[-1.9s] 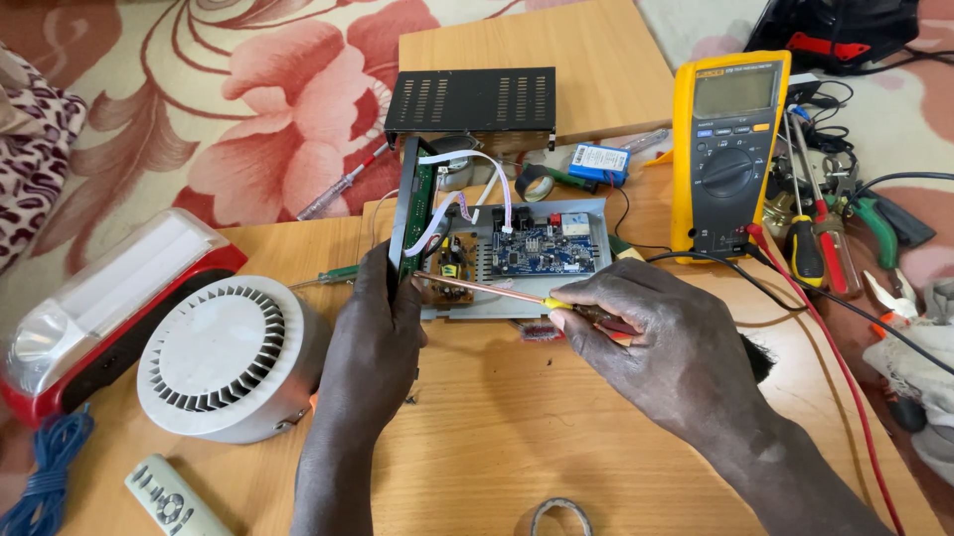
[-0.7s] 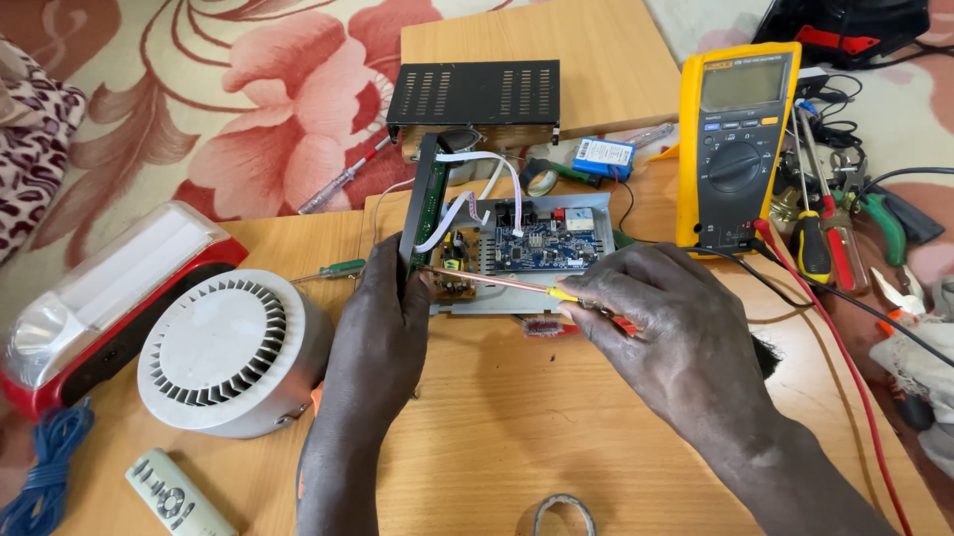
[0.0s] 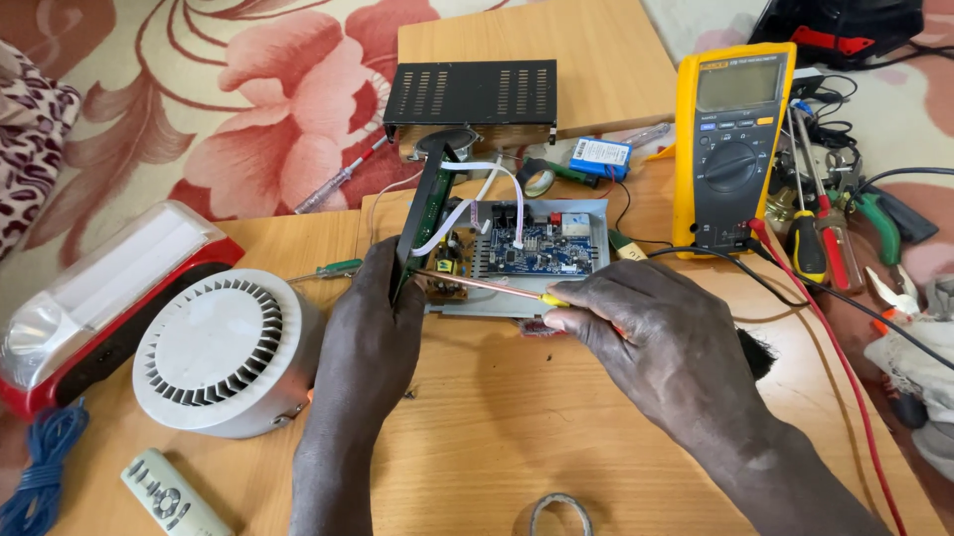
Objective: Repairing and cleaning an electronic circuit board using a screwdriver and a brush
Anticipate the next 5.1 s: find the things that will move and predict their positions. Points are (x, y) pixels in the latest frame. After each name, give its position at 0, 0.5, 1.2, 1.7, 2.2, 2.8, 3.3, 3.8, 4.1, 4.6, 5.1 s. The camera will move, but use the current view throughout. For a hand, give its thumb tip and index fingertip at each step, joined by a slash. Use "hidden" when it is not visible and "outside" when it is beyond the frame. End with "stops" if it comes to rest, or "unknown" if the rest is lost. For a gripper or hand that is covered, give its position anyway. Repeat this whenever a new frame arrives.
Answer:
screwdriver with pink handle and yellow collar: (547, 299) (545, 299) (554, 365) (557, 366) stops
black front panel with green board and ribbon cables: (422, 216) (412, 210) (354, 230) (389, 243) (365, 248) (316, 252) (315, 265) (327, 278) (350, 294) (376, 294) (384, 295)
left hand: (410, 287)/(420, 264) (409, 277)/(410, 256) (389, 255)/(384, 256) (348, 232)/(418, 243) (365, 232)/(384, 248) (337, 232)/(329, 229) (310, 238)/(331, 232) (340, 249)/(359, 274) (369, 260)/(380, 288) (410, 274)/(387, 281) (404, 258)/(413, 260)
right hand: (556, 315)/(558, 290) (554, 313)/(550, 300) (561, 376)/(563, 364) (564, 386)/(566, 362) (589, 311)/(583, 299) (586, 322)/(585, 316) (585, 325)/(593, 328) (609, 320)/(607, 290) (616, 320)/(626, 313) (600, 288)/(627, 268) (625, 278)/(622, 268)

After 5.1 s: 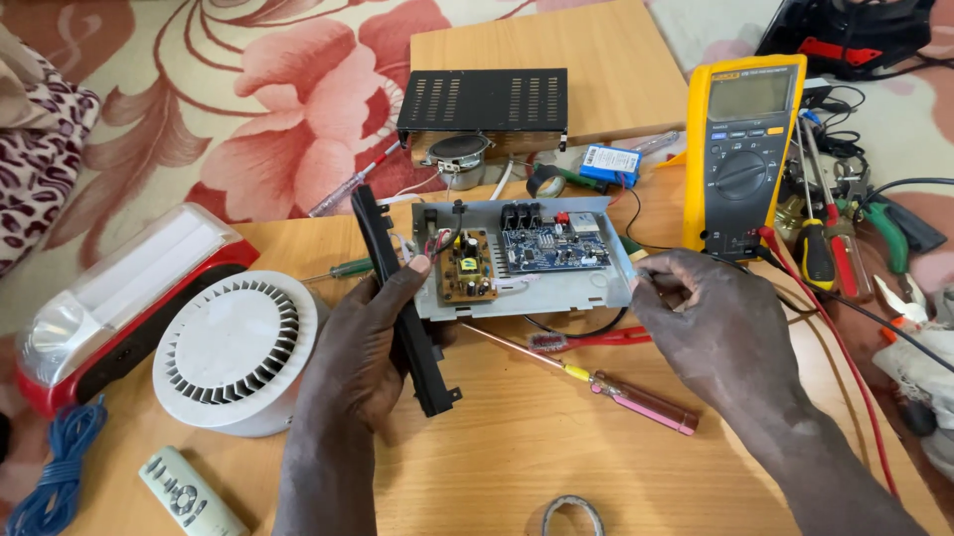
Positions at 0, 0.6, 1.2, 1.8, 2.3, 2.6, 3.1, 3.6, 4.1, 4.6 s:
black front panel with green board and ribbon cables: (400, 298) (371, 289) (365, 288) (364, 278) (370, 279) (371, 277) (382, 275) (375, 279) stops
open metal chassis with circuit boards: (519, 258) (477, 222) (476, 225) (475, 225) (479, 225) (480, 224) (495, 227) (479, 225) stops
paintbrush with green-tipped wooden handle: (638, 258) (664, 284) (768, 243) (630, 224) (599, 264) (582, 250) (564, 298) (601, 274) (581, 286) (603, 290)
left hand: (420, 262)/(428, 264) (411, 275)/(389, 263) (404, 275)/(386, 262) (411, 278)/(394, 258) (409, 281)/(396, 266) (409, 277)/(395, 258) (423, 281)/(409, 253) (411, 280)/(400, 258) (414, 279)/(404, 265) (408, 258)/(394, 248)
right hand: (636, 284)/(633, 274) (675, 297)/(689, 268) (744, 224)/(775, 224) (614, 236)/(610, 204) (606, 264)/(600, 251) (608, 252)/(598, 229) (551, 304)/(553, 293) (611, 274)/(613, 269) (579, 279)/(576, 289) (601, 283)/(594, 280)

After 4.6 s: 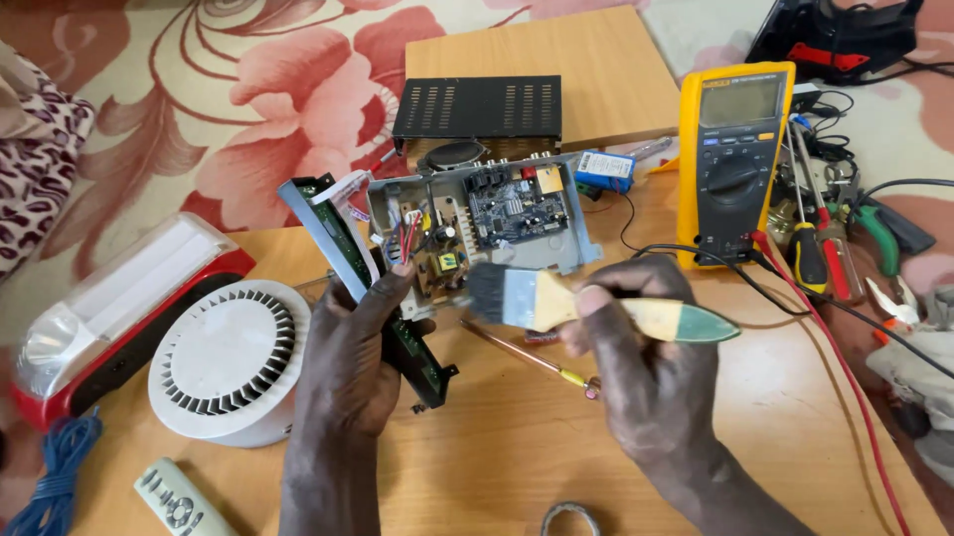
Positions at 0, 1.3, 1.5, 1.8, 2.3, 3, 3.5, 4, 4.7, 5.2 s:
black front panel with green board and ribbon cables: (367, 292) (382, 291) (380, 293) (376, 295) (385, 295) (374, 286) (374, 281) (384, 286) (395, 284) (392, 285)
open metal chassis with circuit boards: (477, 231) (507, 240) (496, 240) (491, 241) (492, 238) (496, 237) (504, 237) stops
paintbrush with green-tipped wooden handle: (593, 308) (585, 325) (608, 313) (609, 303) (599, 283) (569, 264) (585, 321) (541, 282) (586, 248) (586, 281)
left hand: (407, 269)/(392, 259) (428, 267)/(412, 264) (427, 266)/(404, 263) (431, 266)/(399, 254) (436, 265)/(409, 261) (429, 256)/(404, 264) (423, 282)/(407, 268) (428, 289)/(408, 284) (446, 283)/(428, 276) (443, 275)/(424, 276)
right hand: (597, 293)/(591, 290) (572, 310)/(572, 310) (584, 294)/(593, 313) (589, 281)/(605, 297) (577, 276)/(580, 278) (555, 273)/(544, 222) (573, 306)/(559, 316) (542, 309)/(518, 272) (567, 250)/(552, 237) (564, 268)/(554, 262)

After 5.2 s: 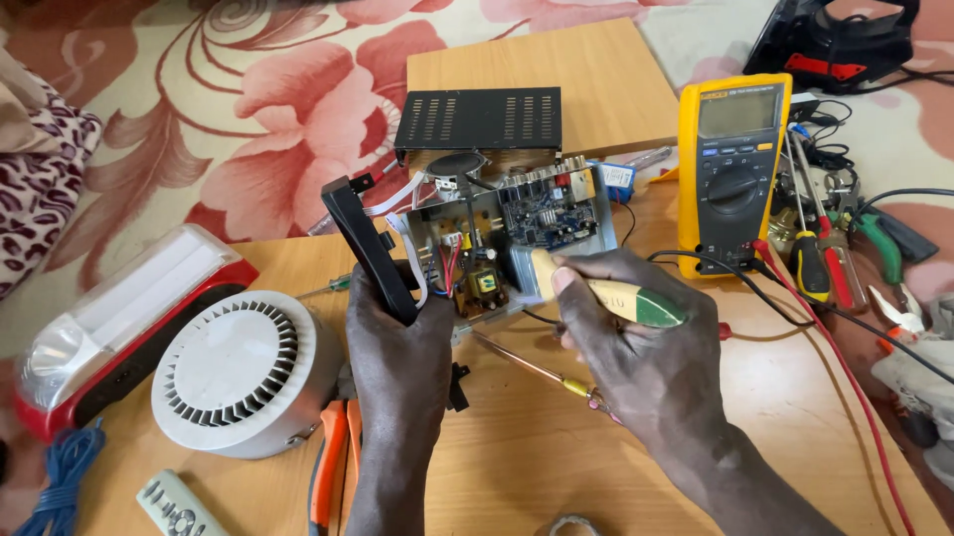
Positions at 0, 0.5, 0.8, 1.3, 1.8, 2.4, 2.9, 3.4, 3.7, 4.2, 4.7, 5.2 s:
black front panel with green board and ribbon cables: (391, 292) (372, 297) (375, 302) (381, 304) (389, 306) (397, 306) (395, 310) (363, 312) (372, 313) (409, 322) (416, 326) (420, 317)
open metal chassis with circuit boards: (505, 246) (483, 246) (485, 250) (490, 251) (507, 259) (512, 260) (511, 258) (478, 230) (487, 240) (565, 312) (574, 309) (590, 287)
paintbrush with green-tipped wooden handle: (584, 287) (667, 264) (612, 283) (601, 294) (697, 259) (645, 286) (636, 324) (670, 312) (654, 339) (719, 413) stops
left hand: (442, 282)/(423, 282) (414, 294)/(394, 286) (412, 298)/(396, 292) (419, 297)/(402, 292) (429, 300)/(420, 295) (436, 302)/(417, 298) (432, 302)/(409, 308) (401, 279)/(377, 278) (403, 274)/(391, 276) (448, 298)/(446, 282) (445, 278)/(447, 252) (397, 264)/(433, 263)
right hand: (561, 275)/(552, 269) (660, 248)/(656, 249) (606, 268)/(609, 280) (589, 279)/(592, 296) (697, 238)/(700, 243) (626, 261)/(636, 288) (624, 274)/(628, 327) (609, 281)/(656, 297) (624, 277)/(649, 300) (660, 226)/(619, 243) (679, 228)/(657, 215) (708, 208)/(688, 210)

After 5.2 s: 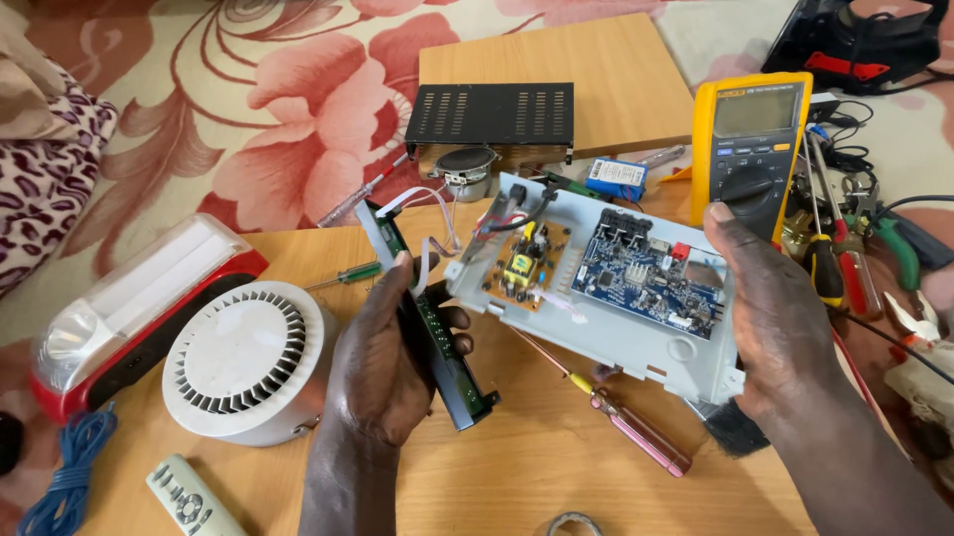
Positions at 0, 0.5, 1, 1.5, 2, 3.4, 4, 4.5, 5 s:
black front panel with green board and ribbon cables: (425, 313) (361, 238) (452, 281) (450, 263) (450, 271) (454, 287) (448, 287) (444, 291) (443, 305)
open metal chassis with circuit boards: (596, 286) (611, 258) (619, 238) (588, 233) (559, 247) (542, 256) (539, 257) stops
left hand: (403, 259)/(439, 258) (394, 249)/(386, 226) (406, 259)/(466, 229) (447, 276)/(454, 233) (446, 263)/(452, 245) (438, 261)/(451, 257) (431, 259)/(440, 245) (424, 261)/(443, 262) (397, 270)/(462, 284)
right hand: (718, 209)/(698, 211) (719, 216)/(697, 220) (734, 221)/(727, 210) (679, 245)/(664, 225) (636, 262)/(623, 229) (637, 264)/(605, 230) (638, 270)/(609, 234) (631, 272)/(601, 236) (642, 268)/(609, 232)

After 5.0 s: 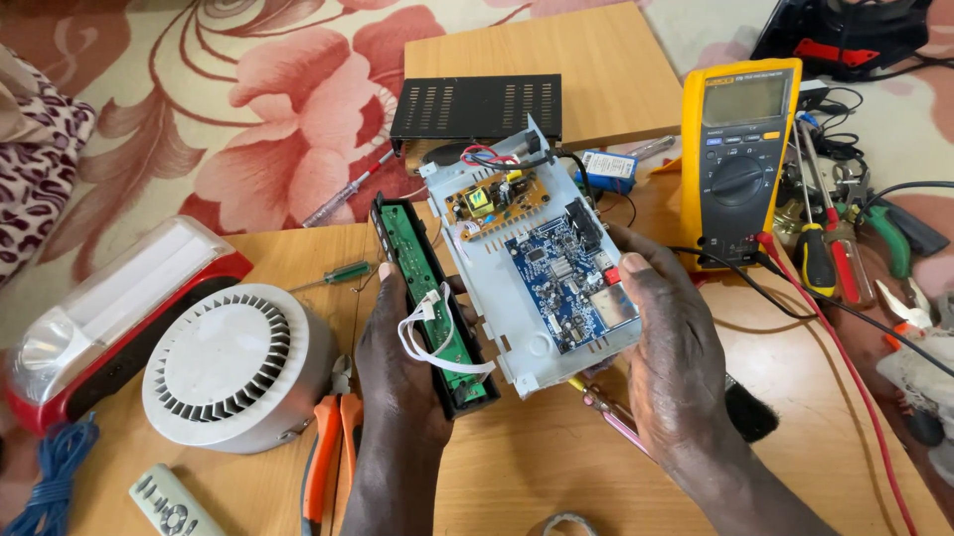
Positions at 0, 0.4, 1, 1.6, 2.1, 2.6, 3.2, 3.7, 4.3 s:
screwdriver with pink handle and yellow collar: (578, 386) (578, 386) (578, 386) (578, 386) (578, 386) (578, 386) (578, 386) (578, 386) (591, 369)
black front panel with green board and ribbon cables: (432, 305) (437, 305) (441, 308) (438, 308) (434, 304) (436, 306) (425, 312) (421, 305) (411, 293)
open metal chassis with circuit boards: (529, 261) (519, 268) (518, 269) (517, 269) (506, 272) (506, 276) (494, 282) (489, 255) (471, 245)
left hand: (383, 270)/(451, 283) (397, 268)/(441, 261) (409, 269)/(460, 265) (405, 269)/(451, 285) (401, 263)/(449, 255) (409, 264)/(453, 259) (406, 275)/(444, 283) (403, 260)/(439, 236) (399, 258)/(422, 228)
right hand: (633, 263)/(600, 227) (622, 272)/(593, 233) (625, 273)/(595, 233) (615, 276)/(590, 237) (600, 283)/(574, 245) (594, 284)/(576, 240) (585, 288)/(568, 242) (647, 250)/(596, 232) (591, 310)/(596, 308)

